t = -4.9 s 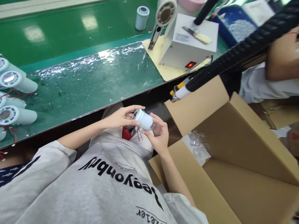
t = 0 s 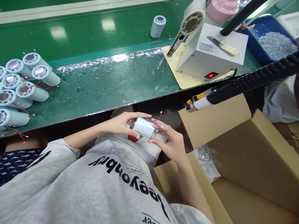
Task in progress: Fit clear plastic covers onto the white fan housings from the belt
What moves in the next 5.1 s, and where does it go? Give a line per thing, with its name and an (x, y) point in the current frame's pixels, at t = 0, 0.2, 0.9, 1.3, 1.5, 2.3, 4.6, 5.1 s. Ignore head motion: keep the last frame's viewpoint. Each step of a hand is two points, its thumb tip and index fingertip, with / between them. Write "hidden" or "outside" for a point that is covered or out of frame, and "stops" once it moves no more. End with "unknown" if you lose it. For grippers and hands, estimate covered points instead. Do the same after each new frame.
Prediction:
white fan housing: (144, 128) (145, 129) (147, 130) (147, 132) (147, 133) (145, 129) (146, 29) (146, 29)
white fan housing: hidden (40, 106) (40, 106) (40, 106) (40, 106) (40, 106) hidden (30, 111)
left hand: (141, 141)/(153, 118) (140, 142)/(154, 120) (139, 142)/(155, 122) (139, 143)/(155, 125) (139, 144)/(155, 125) (143, 137)/(150, 120) (123, 64)/(116, 51) (53, 106)/(34, 109)
right hand: (147, 140)/(151, 126) (149, 142)/(153, 126) (155, 135)/(154, 125) (159, 127)/(152, 128) (160, 125)/(151, 131) (151, 134)/(154, 125) unknown

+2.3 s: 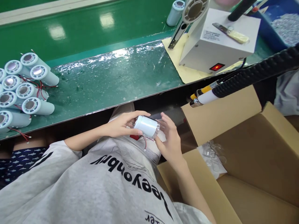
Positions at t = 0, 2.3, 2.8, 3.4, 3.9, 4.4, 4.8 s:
white fan housing: (146, 126) (144, 19) stops
white fan housing: (38, 106) hidden (30, 112) (118, 127) (142, 123) (146, 124) (146, 129)
clear plastic cover: hidden hidden hidden (148, 126) (153, 125) (156, 127) (157, 132)
left hand: (144, 135)/(151, 117) (122, 60)/(113, 47) (53, 107)/(34, 110) (135, 118)/(135, 122) (144, 133)/(149, 117) (145, 133)/(152, 114) (142, 140)/(155, 119)

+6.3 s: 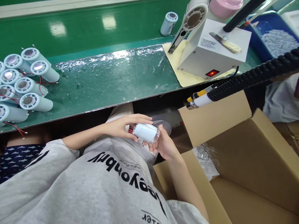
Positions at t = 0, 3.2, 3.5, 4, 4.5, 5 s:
white fan housing: (146, 133) (139, 23) stops
white fan housing: (36, 103) (82, 104) (122, 121) (139, 119) (142, 121) (143, 126)
clear plastic cover: hidden (171, 140) (145, 115) (149, 123) (150, 125) (153, 130)
left hand: (138, 143)/(154, 125) (80, 94)/(96, 97) (135, 117)/(135, 119) (140, 133)/(146, 115) (141, 130)/(148, 113) (138, 140)/(153, 118)
right hand: (158, 121)/(144, 132) (156, 135)/(153, 121) (142, 118)/(137, 108) (149, 121)/(149, 128) (144, 132)/(144, 123) (146, 138)/(150, 126)

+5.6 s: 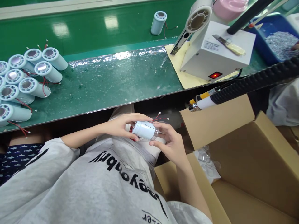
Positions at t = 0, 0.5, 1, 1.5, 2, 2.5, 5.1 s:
white fan housing: (144, 130) (145, 131) (145, 132) (145, 133) (145, 133) (146, 130) (133, 28)
white fan housing: (34, 88) (34, 88) (34, 88) (34, 88) (34, 88) (34, 88) (37, 94)
left hand: (139, 142)/(155, 122) (140, 143)/(155, 121) (139, 143)/(155, 123) (139, 144)/(155, 125) (138, 145)/(155, 127) (142, 141)/(153, 120) (47, 96)/(31, 90)
right hand: (148, 142)/(152, 127) (148, 143)/(153, 128) (152, 140)/(153, 126) (157, 128)/(151, 131) (155, 120)/(142, 138) (145, 144)/(150, 132) unknown

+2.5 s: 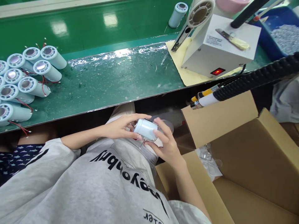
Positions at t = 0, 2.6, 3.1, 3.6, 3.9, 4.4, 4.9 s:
white fan housing: (146, 129) (132, 24) stops
white fan housing: (34, 87) (22, 92) (23, 105) (71, 117) (123, 120) (141, 124) (143, 124)
clear plastic cover: hidden hidden hidden hidden (142, 115) (150, 126) (153, 128)
left hand: (143, 139)/(153, 118) (46, 96)/(30, 90) (53, 103)/(36, 96) (82, 101)/(89, 106) (132, 116)/(132, 117) (140, 135)/(149, 119) (141, 136)/(151, 115)

